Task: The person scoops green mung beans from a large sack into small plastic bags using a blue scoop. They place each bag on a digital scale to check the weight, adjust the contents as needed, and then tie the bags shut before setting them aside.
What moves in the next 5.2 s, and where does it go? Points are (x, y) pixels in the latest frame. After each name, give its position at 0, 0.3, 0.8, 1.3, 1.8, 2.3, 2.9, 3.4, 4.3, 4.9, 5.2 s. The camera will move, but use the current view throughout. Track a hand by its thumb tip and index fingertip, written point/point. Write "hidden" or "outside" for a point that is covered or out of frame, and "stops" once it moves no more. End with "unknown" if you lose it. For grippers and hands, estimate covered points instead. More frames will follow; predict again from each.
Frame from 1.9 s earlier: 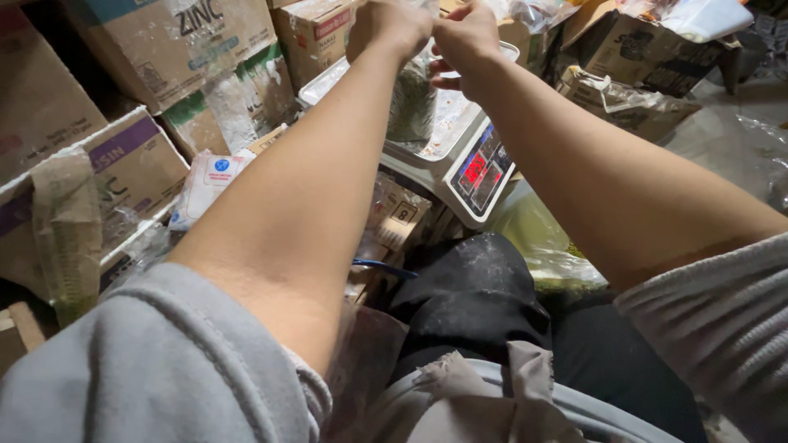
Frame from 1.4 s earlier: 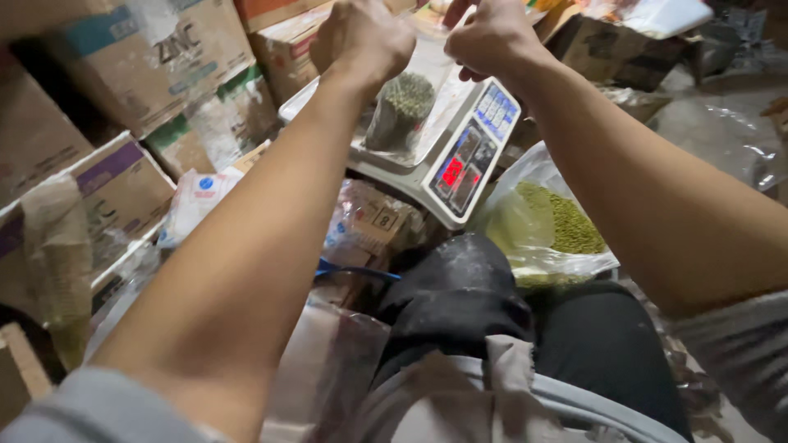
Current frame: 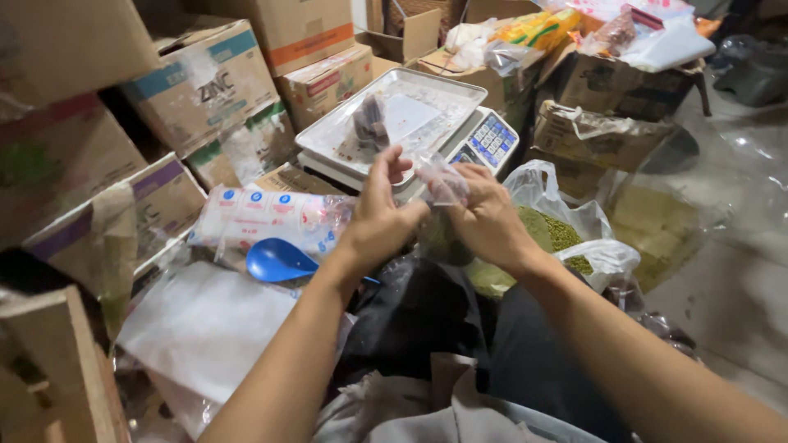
small clear plastic bag of mung beans: (441, 224) (452, 229) (472, 225) (442, 197) (421, 200) (424, 235) (463, 182) (488, 160) (421, 194) (427, 241) (420, 253)
left hand: (430, 200)/(406, 146) (460, 223)/(453, 189) (481, 196)/(474, 197) (459, 178)/(457, 188) (440, 201)/(435, 186) (436, 180)/(450, 187) (443, 185)/(446, 180) (450, 122)/(446, 133) (424, 151)/(430, 149) (412, 198)/(414, 194) (402, 200)/(411, 195)
right hand: (440, 191)/(426, 178) (444, 190)/(430, 180) (481, 163)/(461, 177) (459, 168)/(448, 192) (425, 149)/(419, 174) (436, 168)/(391, 146) (492, 171)/(472, 176) (440, 155)/(426, 144) (441, 150)/(437, 165) (426, 203)/(421, 202) (416, 207)/(419, 202)

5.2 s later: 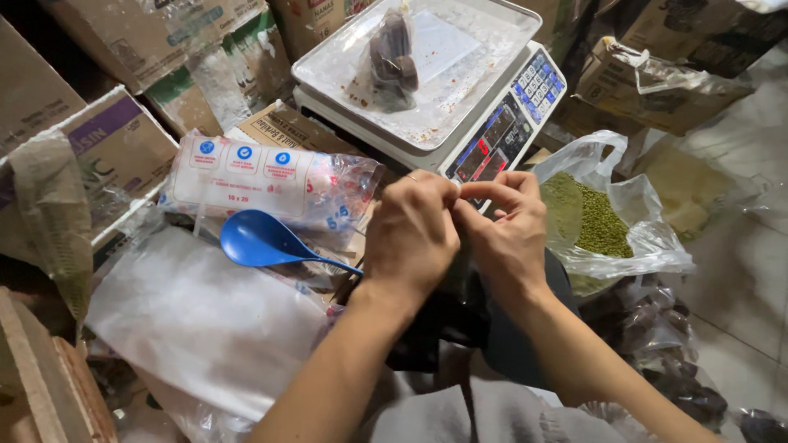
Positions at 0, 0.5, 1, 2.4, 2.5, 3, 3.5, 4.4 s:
small clear plastic bag of mung beans: (458, 268) (445, 260) (443, 260) (459, 258) (460, 259) (466, 254) (619, 266) outside
left hand: (442, 200)/(453, 193) (428, 193)/(408, 173) (444, 208)/(440, 207) (453, 207)/(467, 196) (454, 207)/(467, 198) (466, 191)/(473, 189) (643, 190)/(629, 196) outside
right hand: (455, 203)/(458, 195) (449, 208)/(451, 202) (456, 217)/(449, 195) (474, 189)/(477, 205) (474, 184)/(474, 204) (503, 166)/(497, 190) (636, 266)/(625, 236) outside

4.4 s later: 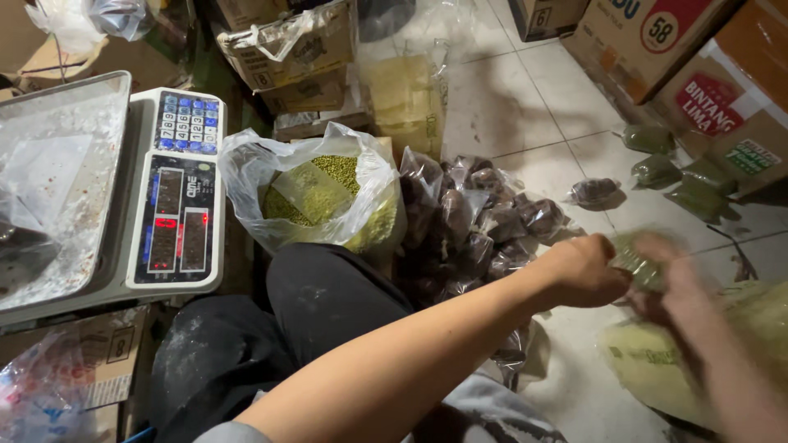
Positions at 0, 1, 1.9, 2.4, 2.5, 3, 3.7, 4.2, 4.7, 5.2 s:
small clear plastic bag of mung beans: (638, 261) (696, 171) hidden hidden hidden hidden hidden hidden hidden hidden
small clear plastic bag for mung beans: hidden hidden hidden hidden hidden hidden (95, 391) (127, 271) (245, 216) (248, 279)
left hand: (625, 282)/(602, 259) (598, 249)/(586, 236) (349, 231)/(348, 212) (124, 329)/(111, 327) (121, 349)/(110, 345) outside outside (103, 331)/(87, 325) (160, 300)/(158, 282) (211, 282)/(210, 271)
right hand: (638, 233)/(631, 245) (671, 197)/(672, 191) (538, 186)/(541, 176) (269, 267)/(268, 248) (210, 316)/(211, 298) (66, 435)/(77, 421) (79, 339)/(65, 325) (99, 204)/(59, 213) (282, 126)/(266, 102) (189, 255)/(206, 251)

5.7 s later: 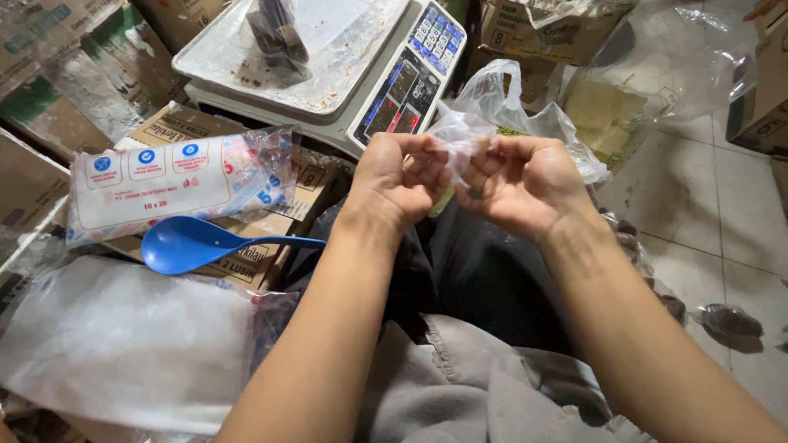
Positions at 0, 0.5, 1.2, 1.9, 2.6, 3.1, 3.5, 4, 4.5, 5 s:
small clear plastic bag for mung beans: (458, 141) (448, 164) (449, 132) (454, 133) (457, 138) (460, 139) (451, 141) (464, 168) (489, 160) (466, 155)
translucent plastic scoop: (487, 145) (487, 145) (487, 145) (488, 142) (537, 124) (512, 150) (488, 160) (516, 153) (542, 143) (538, 136)
large white plastic sack of mung beans: (517, 123) (517, 123) (517, 123) (517, 123) (517, 123) (517, 123) (517, 123) (521, 137) (533, 136) (524, 131)
left hand: (426, 137)/(426, 142) (441, 148)/(389, 117) (430, 123)/(437, 114) (430, 125)/(440, 116) (431, 133)/(442, 123) (434, 135)/(444, 124) (431, 126)/(437, 124) (471, 137)/(435, 142) (484, 97)/(484, 114) (465, 92)/(453, 109)
right hand: (497, 140)/(487, 138) (472, 146)/(479, 127) (495, 125)/(494, 115) (486, 126)/(497, 149) (503, 149)/(538, 110) (486, 156)/(500, 139) (502, 168)/(506, 156) (547, 148)/(547, 156) (578, 138)/(586, 141) (573, 138)/(575, 143)

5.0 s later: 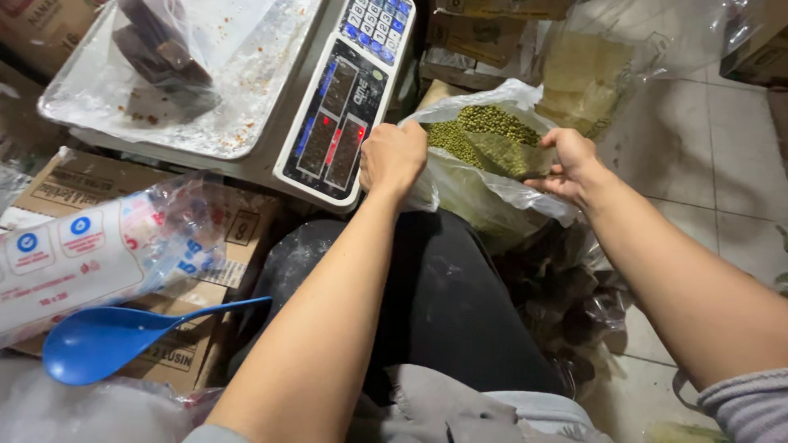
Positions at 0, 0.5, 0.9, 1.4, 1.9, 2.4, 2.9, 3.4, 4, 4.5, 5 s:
small clear plastic bag for mung beans: (421, 192) (408, 198) (392, 162) (435, 140) (452, 160) (470, 159) (492, 162) (500, 162) (499, 160) (496, 156) (477, 164)
translucent plastic scoop: (505, 141) (494, 149) (519, 139) (578, 104) (614, 90) (632, 74) (657, 58) (658, 54) (658, 57) (651, 61) (582, 113)
left hand: (407, 122)/(399, 137) (414, 154)/(420, 103) (429, 104)/(427, 93) (442, 85)/(453, 98) (528, 110)/(520, 114) (544, 129)/(524, 84) (551, 117)/(534, 79) (549, 113)/(532, 73) (543, 111)/(526, 74) (542, 117)/(520, 68) (514, 120)/(484, 67)
right hand: (544, 142)/(548, 141) (538, 138)/(533, 136) (572, 122)/(568, 127) (649, 85)/(637, 91) (680, 56)/(679, 49) (670, 39)/(703, 5) (676, 9)/outside (678, 4)/outside outside outside (635, 111)/(632, 118)

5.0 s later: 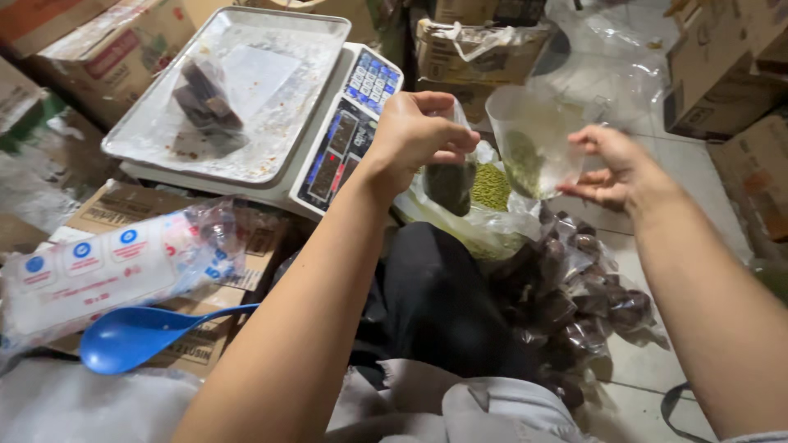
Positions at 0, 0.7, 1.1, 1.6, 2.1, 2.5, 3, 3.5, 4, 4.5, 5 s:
small clear plastic bag for mung beans: (449, 175) (375, 156) (310, 141) (177, 91) (191, 118) (188, 127) (195, 133) (195, 133) (193, 130) (196, 140) (221, 143)
translucent plastic scoop: (536, 141) (429, 196) (429, 196) hidden hidden hidden hidden hidden hidden hidden hidden
left hand: (470, 136)/(449, 103) (352, 81)/(375, 69) (270, 58)/(294, 58) outside/(113, 13) (112, 58)/(105, 55) (132, 39)/(144, 45) (133, 34)/(139, 41) (98, 41)/(111, 52) (143, 49)/(147, 54) (102, 72)/(104, 70) (191, 100)/(133, 60)
right hand: (574, 138)/(578, 146) (438, 87)/(431, 103) (330, 56)/(332, 42) outside (185, 16)/outside (215, 22)/(211, 4) (259, 85)/(258, 78) (217, 51)/(227, 54) (173, 41)/(176, 35) outside (185, 82)/(181, 71)

